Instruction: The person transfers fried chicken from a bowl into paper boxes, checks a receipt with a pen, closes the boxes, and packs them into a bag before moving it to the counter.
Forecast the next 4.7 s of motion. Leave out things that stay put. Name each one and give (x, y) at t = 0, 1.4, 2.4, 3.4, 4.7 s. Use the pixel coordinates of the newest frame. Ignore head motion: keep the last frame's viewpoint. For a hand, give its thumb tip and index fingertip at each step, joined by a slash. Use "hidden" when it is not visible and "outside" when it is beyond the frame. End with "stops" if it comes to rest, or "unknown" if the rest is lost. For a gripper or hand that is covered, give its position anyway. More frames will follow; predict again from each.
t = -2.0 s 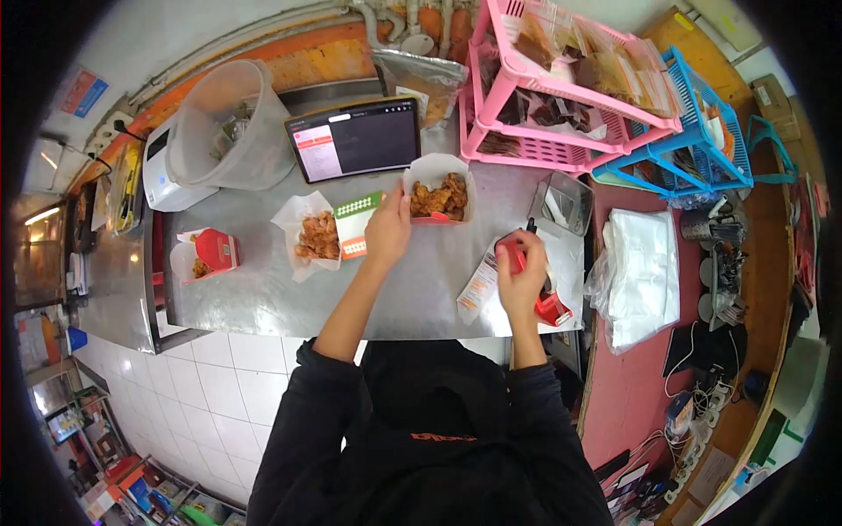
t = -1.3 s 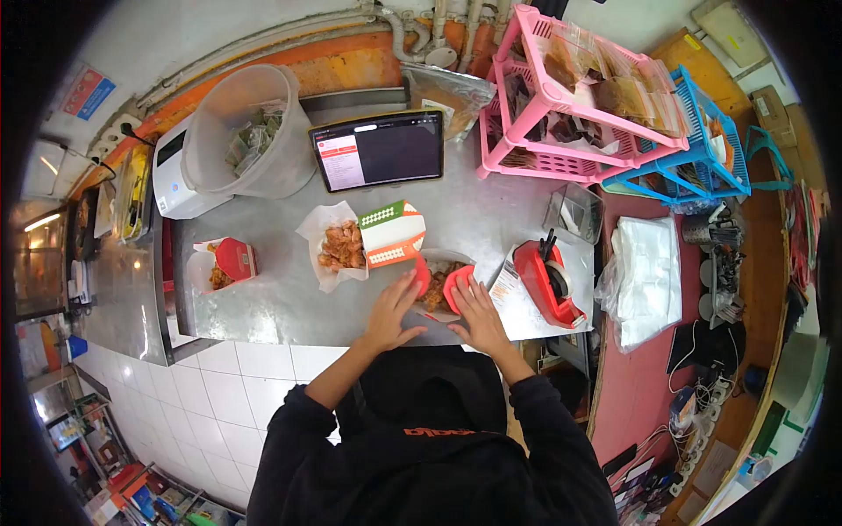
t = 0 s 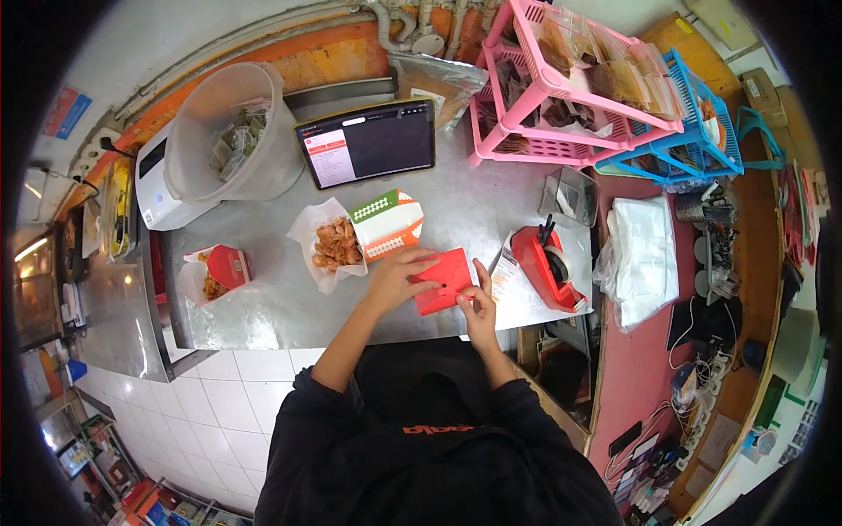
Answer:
red paper food box: (442, 280) (443, 289) (445, 271) (483, 276) (487, 271)
left hand: (436, 287)/(441, 258) (442, 275)/(438, 254) (216, 297)/(203, 306) (499, 305)/(479, 261) (495, 302)/(499, 264)
right hand: (454, 298)/(457, 299) (455, 268)/(461, 279) (534, 284)/(538, 276) (495, 287)/(497, 294) (541, 306)/(541, 287)

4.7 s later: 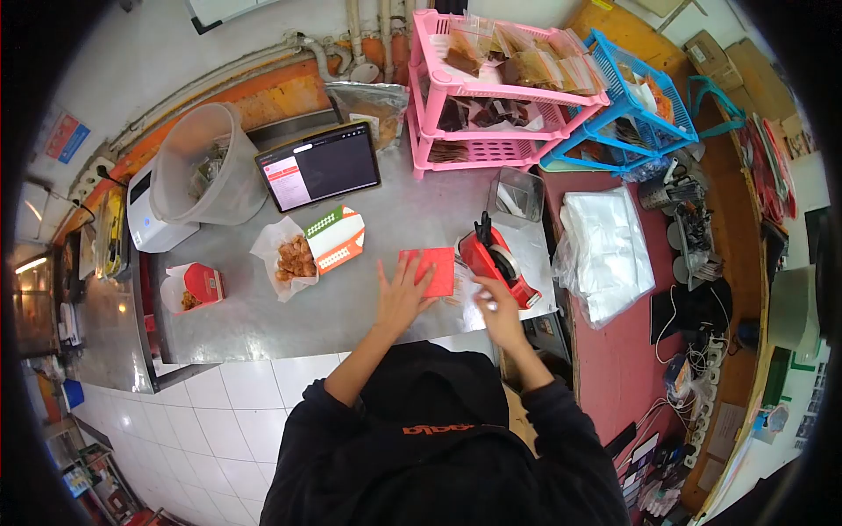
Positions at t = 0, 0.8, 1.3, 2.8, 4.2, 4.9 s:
red paper food box: (428, 272) (420, 223) stops
white food box with green and orange flaps: (313, 250) (314, 252) (325, 299) (332, 283) (326, 306) (340, 322)
left hand: (436, 300)/(433, 262) (346, 262)/(342, 243) (275, 304)/(266, 297) (291, 262)/(310, 265) (295, 305)/(293, 311) (306, 316)/(314, 309)
right hand: (476, 297)/(475, 278) (410, 257)/(414, 221) (339, 282)/(342, 261) (318, 279)/(336, 272) (317, 310)/(328, 290) (326, 299)/(335, 291)

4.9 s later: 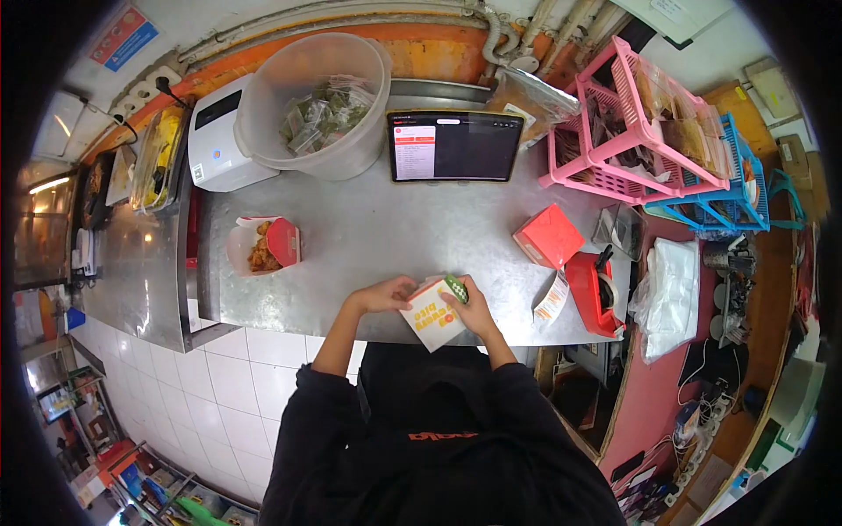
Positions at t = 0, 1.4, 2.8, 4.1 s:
white food box with green and orange flaps: (435, 313) (531, 345) (469, 319) (516, 328)
printed paper receipt: (550, 300) (550, 300) (554, 293) (533, 307)
left hand: (412, 304)/(417, 296) (555, 323)/(544, 328) (454, 304)/(455, 310) (503, 337)/(531, 315)
right hand: (445, 293)/(453, 285) (560, 331)/(562, 327) (541, 311)/(555, 292) (627, 341)/(629, 341)

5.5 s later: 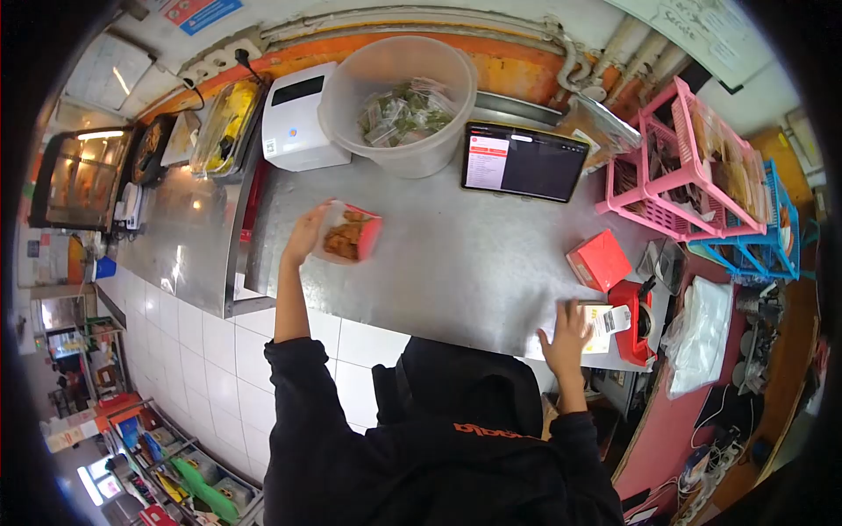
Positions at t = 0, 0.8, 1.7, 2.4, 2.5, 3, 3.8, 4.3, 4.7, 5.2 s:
red paper food box: (349, 234) (505, 306) (519, 298) (520, 296) (518, 294) (512, 298) (516, 302) (518, 303) (516, 303) (575, 289)
left hand: (321, 208)/(329, 202) (504, 224)/(505, 219) (482, 335)/(486, 318) (506, 301)/(506, 284) (504, 294)/(503, 274) (509, 295)/(524, 277) (503, 300)/(525, 268) (510, 309)/(522, 267) (511, 309)/(517, 266) (577, 318)/(589, 268)
right hand: (540, 334)/(561, 302) (542, 299)/(548, 299) (504, 347)/(525, 311) (522, 318)/(521, 299) (519, 317)/(519, 300) (515, 314)/(528, 312) (533, 290)/(532, 304) (542, 284)/(539, 304) (539, 297)/(547, 296) (753, 343)/(755, 342)

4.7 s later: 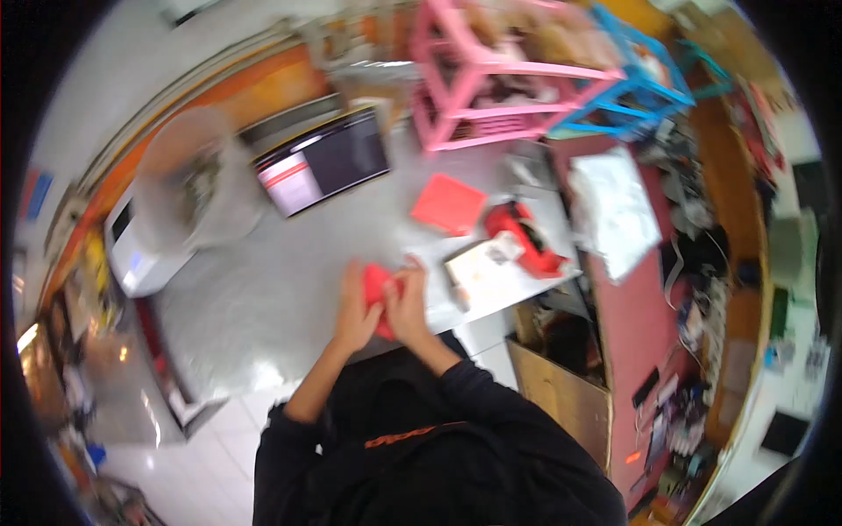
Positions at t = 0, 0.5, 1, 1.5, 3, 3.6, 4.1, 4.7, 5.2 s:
red paper food box: (380, 297) (432, 250) (430, 236) (430, 236) (430, 236) (430, 236) (434, 251) (427, 235) (344, 302)
red tote bag with white print: hidden (771, 126) (768, 116) (777, 128) (372, 367) (341, 370) (319, 338) (333, 344) (313, 342)
left hand: (378, 306)/(357, 265) (449, 276)/(428, 224) (480, 247)/(452, 217) (679, 188)/(680, 158) outside (354, 385)/(285, 337) (247, 374)/(238, 345) (265, 355)/(258, 329) (296, 291)/(291, 299)
right hand: (391, 283)/(398, 278) (673, 189)/(675, 187) (766, 125)/(767, 127) (782, 127)/(782, 129) (473, 313)/(442, 308) (346, 314)/(356, 304) (400, 252)/(374, 234) (443, 282)/(420, 201) (372, 369)/(305, 242)

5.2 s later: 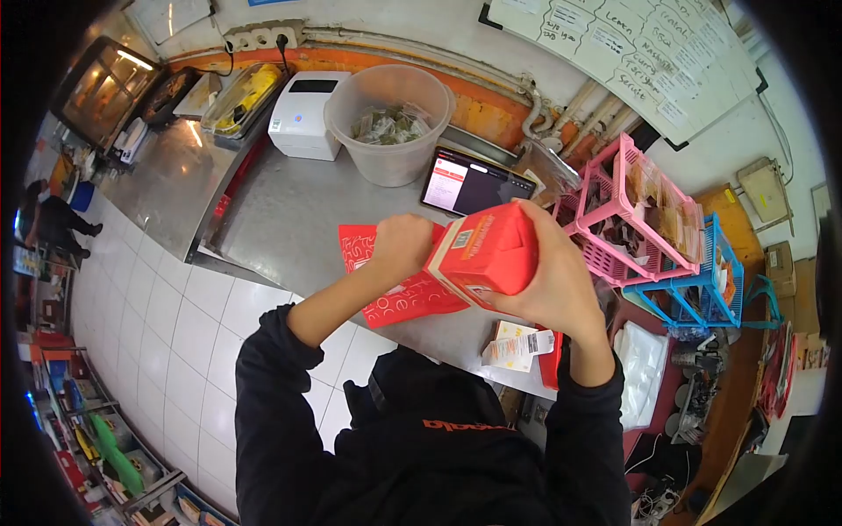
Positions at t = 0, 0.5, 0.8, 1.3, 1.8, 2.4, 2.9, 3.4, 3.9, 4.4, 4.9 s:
red paper food box: (538, 275) (538, 275) (538, 275) (538, 275) (538, 275) (538, 275) (521, 267) (386, 295) (381, 293) (399, 300) (373, 283)
red paper food box: (484, 255) (501, 278) (540, 272) (433, 298) (411, 313) (414, 299) stops
red tote bag with white print: (395, 280) (375, 260) (411, 295) (424, 283) (439, 305) (410, 302) (433, 300) (379, 296) (382, 292) (401, 285) (407, 289)
left hand: (428, 237)/(418, 239) (385, 211)/(377, 191) (447, 273)/(472, 230) (419, 278)/(459, 219) (382, 310)/(396, 246) (376, 325)/(374, 257) (366, 319)/(390, 272) (342, 319)/(352, 269) (354, 309)/(355, 243) (369, 313)/(369, 248) (360, 319)/(360, 250)
right hand: (488, 290)/(524, 202) (502, 307)/(531, 233) (524, 301)/(563, 235) (417, 304)/(425, 254) (426, 331)/(399, 301) (461, 331)/(438, 320) (512, 282)/(543, 234) (401, 305)/(376, 269) (384, 298)/(369, 284) (412, 302)/(393, 292) (507, 358)/(505, 316)

